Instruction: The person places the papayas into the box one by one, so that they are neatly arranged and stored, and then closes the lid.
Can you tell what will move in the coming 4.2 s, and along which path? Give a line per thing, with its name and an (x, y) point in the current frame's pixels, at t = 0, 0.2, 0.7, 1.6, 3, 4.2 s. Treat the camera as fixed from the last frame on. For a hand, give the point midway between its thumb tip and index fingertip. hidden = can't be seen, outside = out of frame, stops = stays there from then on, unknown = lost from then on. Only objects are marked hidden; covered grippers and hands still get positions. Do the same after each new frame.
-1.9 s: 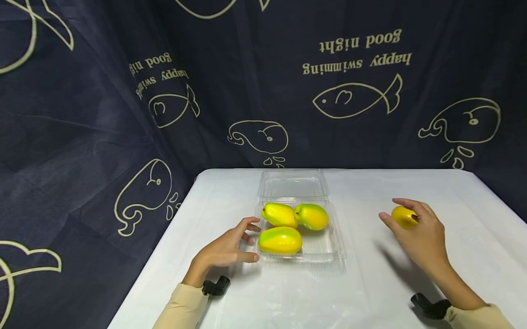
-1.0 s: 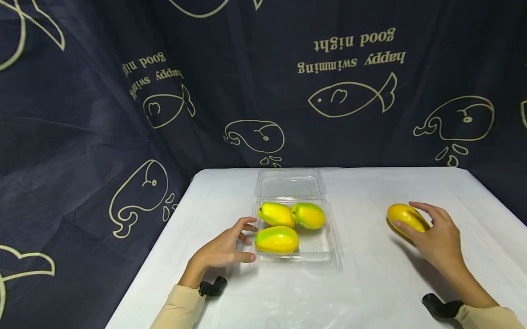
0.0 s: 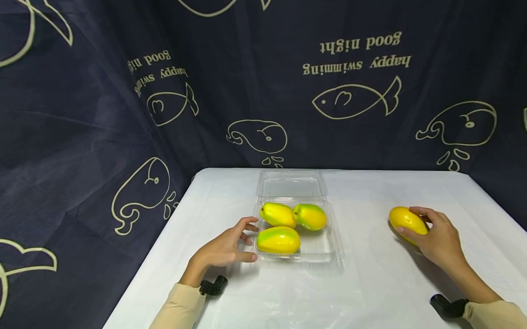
all-yellow papaya: (409, 225) (409, 224) (408, 225) (405, 216) (349, 202) (310, 232)
right hand: (407, 219) (408, 219) (407, 219) (405, 212) (352, 200) (308, 232)

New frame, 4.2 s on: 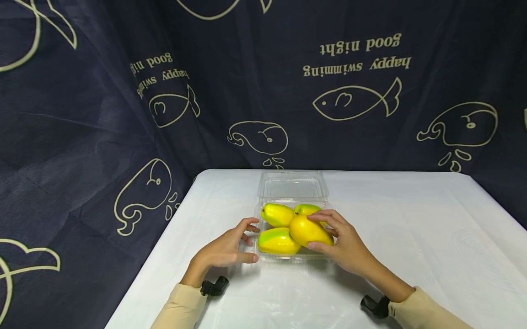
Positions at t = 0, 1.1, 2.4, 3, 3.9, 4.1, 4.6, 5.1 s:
right hand: (309, 233) (315, 240) (319, 227) (325, 199) stops

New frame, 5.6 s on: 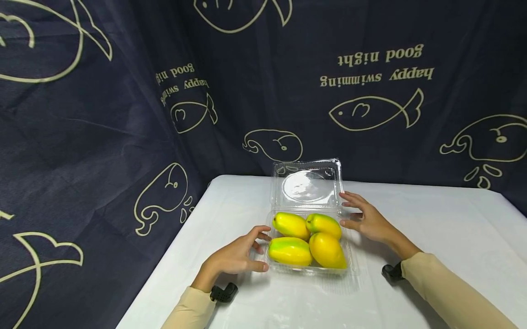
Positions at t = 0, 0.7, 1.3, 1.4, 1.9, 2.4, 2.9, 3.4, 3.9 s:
left hand: (271, 248) (271, 249) (271, 249) (271, 249) (271, 249) (271, 249) (267, 240) (269, 198) (272, 187)

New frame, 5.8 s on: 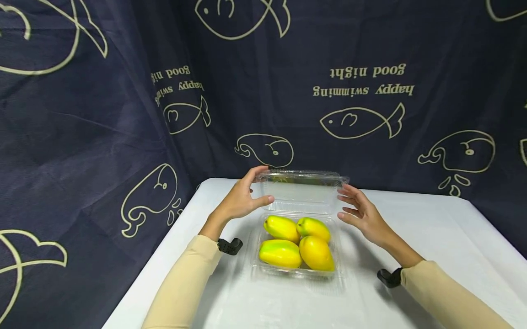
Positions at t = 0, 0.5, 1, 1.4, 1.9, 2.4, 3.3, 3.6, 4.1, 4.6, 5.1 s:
clear plastic box lid: (301, 188) (301, 192) (301, 198) (300, 205) (300, 219) (299, 231) (298, 236) stops
left hand: (271, 183) (269, 191) (268, 201) (267, 213) (266, 230) (264, 242) (261, 248) stops
right hand: (343, 199) (340, 200) (338, 207) (336, 215) (339, 230) (339, 243) (337, 249) stops

